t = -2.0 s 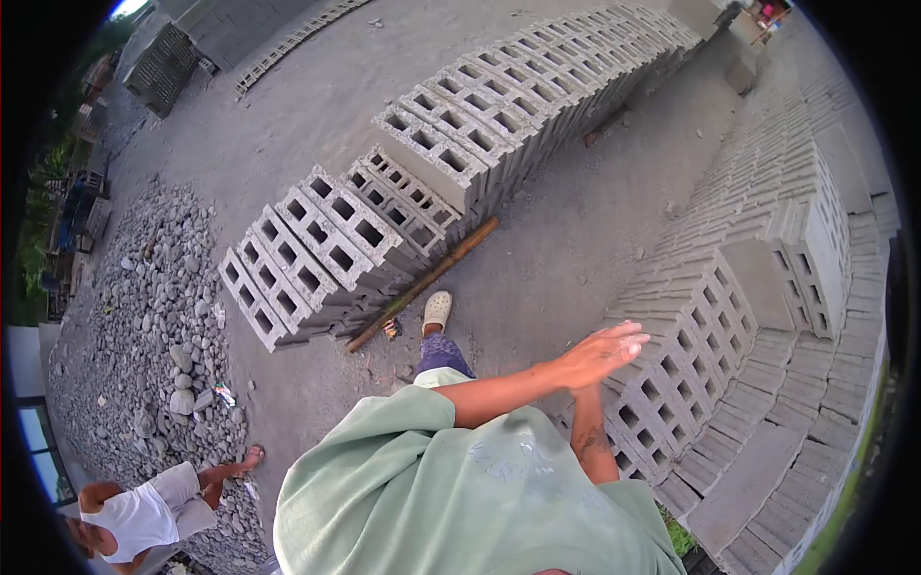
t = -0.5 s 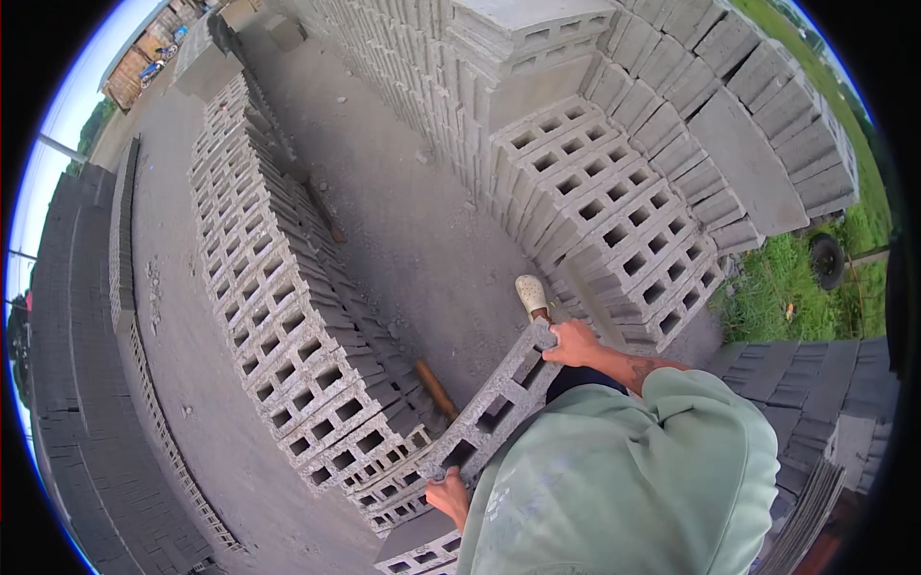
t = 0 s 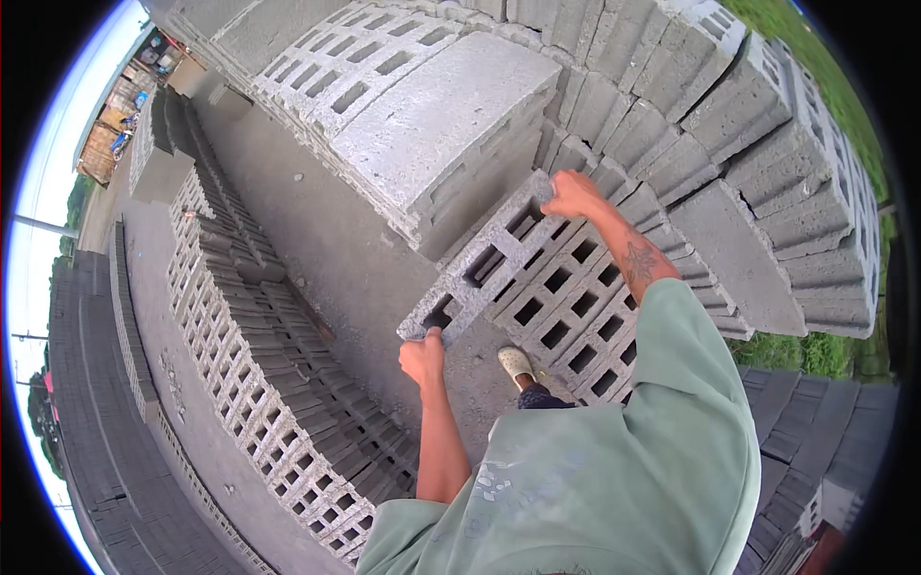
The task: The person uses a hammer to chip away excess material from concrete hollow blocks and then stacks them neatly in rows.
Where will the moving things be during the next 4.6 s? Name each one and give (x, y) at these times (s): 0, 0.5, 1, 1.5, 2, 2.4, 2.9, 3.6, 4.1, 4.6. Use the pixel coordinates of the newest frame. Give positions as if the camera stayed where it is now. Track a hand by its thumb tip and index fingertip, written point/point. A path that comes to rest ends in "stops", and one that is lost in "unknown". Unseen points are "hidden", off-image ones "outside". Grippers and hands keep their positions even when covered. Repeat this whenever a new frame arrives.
rough gray three-hole concrete block: (482, 263) (507, 192) stops
rough gray three-hole concrete block: (374, 550) (374, 550) (374, 550) (383, 543) (394, 539) (448, 522) (527, 272) (537, 222) stops
left hand: (437, 329)/(424, 346) (447, 251)/(437, 275) (453, 416)/(454, 422) (377, 562)/(368, 569) (376, 564)/(370, 567) (435, 553)/(431, 563) (466, 333)/(449, 348) (475, 289)/(458, 307) (461, 389)/(456, 394) outside
right hand: (548, 217)/(562, 203) (506, 204)/(530, 213) (514, 249)/(525, 249) (418, 520)/(435, 500) (423, 510)/(432, 495) (479, 475)/(489, 463) (577, 231)/(591, 217) (549, 200)/(579, 211) (567, 243)/(573, 238) (437, 501)/(439, 493)

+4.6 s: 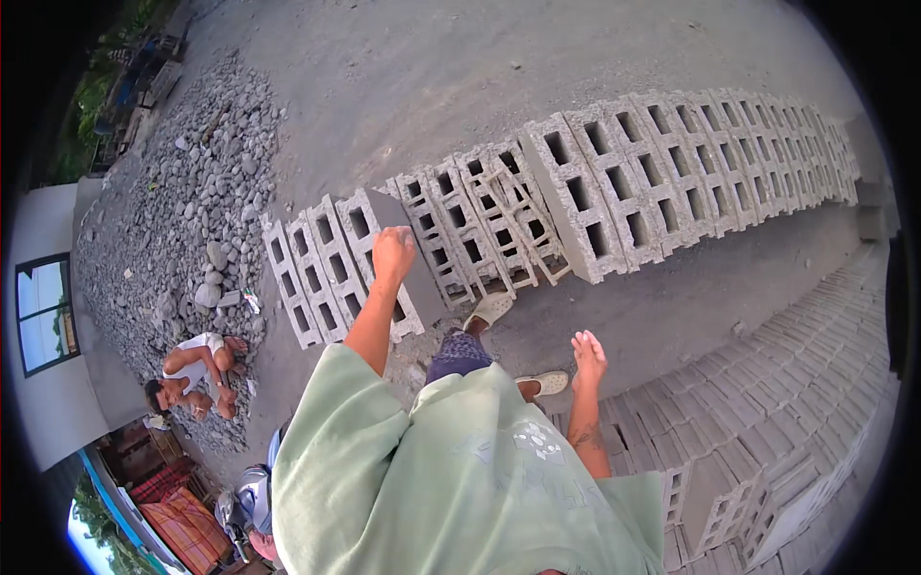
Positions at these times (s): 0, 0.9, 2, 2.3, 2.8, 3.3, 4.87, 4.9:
rough gray three-hole concrete block: (578, 194) (578, 224) (688, 541) (687, 526) (687, 536) stops
smooth gray three-hole concrete block: (368, 247) (368, 247) (368, 247) (368, 247) (368, 247) (368, 247) (559, 449) (573, 463)
left hand: (410, 241)/(408, 233) (532, 154)/(520, 136) (696, 481)/(695, 462) (691, 481)/(689, 459) (688, 492)/(679, 471) (572, 398)/(556, 383) (506, 377)/(492, 355) (531, 393)/(518, 369)
right hand: (585, 337)/(583, 332) (592, 274)/(592, 286) (679, 546)/(661, 553) (681, 519)/(664, 525) (675, 528)/(664, 531) (644, 531)/(639, 520) (566, 469)/(569, 473) (581, 483)/(583, 487)

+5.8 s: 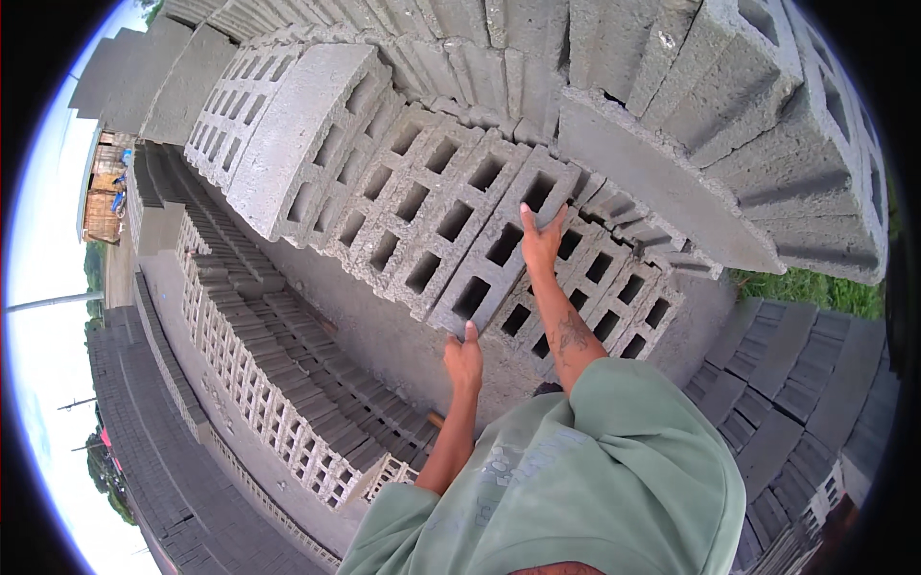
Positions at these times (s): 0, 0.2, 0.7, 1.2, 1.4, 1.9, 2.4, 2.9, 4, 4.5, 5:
smooth gray three-hole concrete block: outside outside outside outside outside (472, 571) (571, 497) (681, 367) (650, 264) (651, 257) (649, 255)
left hand: (466, 319)/(456, 333) (469, 314)/(457, 325) (452, 487)/(450, 486) (494, 566)/(480, 571) (496, 567)/(485, 572) (484, 560)/(476, 564) (574, 472)/(553, 473) (658, 362)/(634, 353) (605, 240)/(575, 253) (611, 241)/(579, 255) (510, 542)/(508, 543)
right hand: (523, 205)/(564, 206) (526, 201)/(568, 202) (611, 297)/(604, 287) (562, 420)/(571, 413) (520, 460)/(529, 451) (559, 510)/(569, 491) (614, 496)/(637, 449) (705, 405)/(689, 375) (687, 317)/(676, 315) (706, 291)/(685, 294) (674, 382)/(683, 372)

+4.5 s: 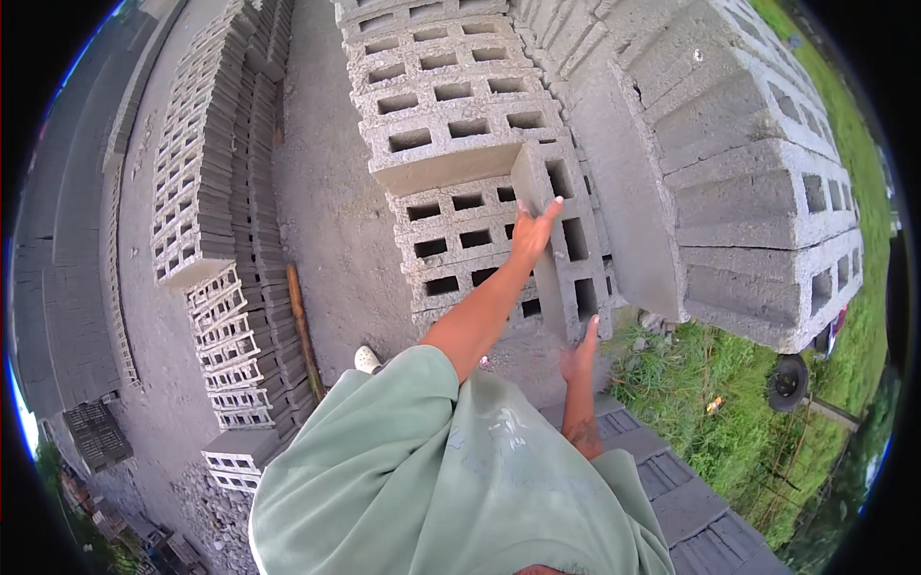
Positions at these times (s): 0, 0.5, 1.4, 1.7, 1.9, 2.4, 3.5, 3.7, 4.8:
smooth gray three-hole concrete block: (231, 464) (231, 464) (237, 451) (241, 436) (282, 399) (478, 289) (526, 247) stops
smooth gray three-hole concrete block: (238, 482) (238, 482) (238, 482) (238, 482) (238, 482) (238, 482) (238, 482) (238, 482) (253, 466)
left hand: (551, 207)/(516, 206) (274, 426)/(273, 427) (257, 454)/(252, 456) (255, 434)/(251, 436) (295, 397)/(288, 397) (483, 320)/(467, 295) (402, 373)/(398, 365) (300, 418)/(294, 417) (273, 464)/(264, 465)
right hand: (595, 320)/(574, 317) (509, 388)/(521, 391) (370, 404)/(392, 393) (314, 421)/(345, 410) (336, 425)/(373, 403) (485, 385)/(513, 367) (538, 377)/(544, 369) (505, 405)/(520, 397) (325, 443)/(359, 427)

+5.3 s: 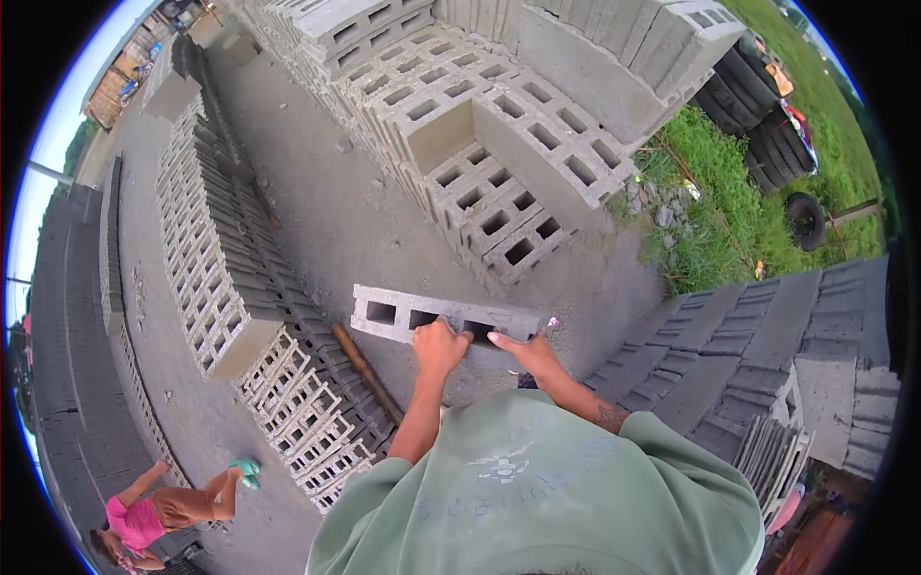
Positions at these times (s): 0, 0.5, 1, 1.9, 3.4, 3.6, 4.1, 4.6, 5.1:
smooth gray three-hole concrete block: (439, 322) (514, 156) (519, 162) (517, 155) stops
rough gray three-hole concrete block: (219, 344) (219, 344) (219, 344) (219, 344) (279, 312) (348, 277) (488, 192) (476, 185) (485, 184)
left hand: (467, 333)/(445, 331) (527, 178)/(510, 163) (506, 171)/(491, 165) (325, 291)/(323, 303) (260, 356)/(251, 363) (311, 288)/(299, 288) (431, 130)/(423, 116) (462, 155)/(462, 132) (472, 153)/(471, 129)
right hand: (493, 337)/(512, 324) (554, 215)/(556, 219) (568, 234)/(569, 237) (596, 200)/(603, 218) (339, 303)/(359, 301) (425, 307)/(445, 317) (536, 262)/(541, 277) (526, 262)/(533, 273) (540, 261)/(545, 270)

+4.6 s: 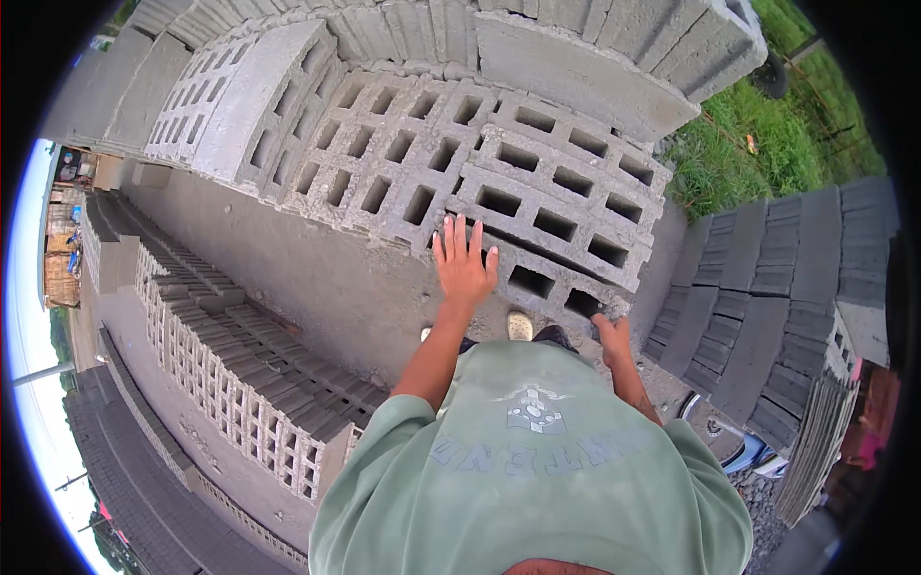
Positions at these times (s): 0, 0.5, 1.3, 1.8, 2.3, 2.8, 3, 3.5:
rough gray three-hole concrete block: (312, 475) (312, 475) (312, 475) (312, 475) (321, 473) (331, 463) (320, 433) (255, 149)
left hand: (491, 245)/(478, 219) (502, 240)/(486, 212) (454, 345)/(447, 336) (353, 464)/(353, 465) (332, 494)/(331, 501) (343, 502)/(344, 507) (350, 477)/(358, 490) (259, 247)/(262, 260)
right hand: (594, 315)/(600, 315) (607, 309)/(609, 307) (585, 289)/(590, 278) (417, 294)/(420, 281) (333, 448)/(353, 429) (342, 419)/(350, 407) (317, 376)/(325, 361) (307, 62)/(328, 39)

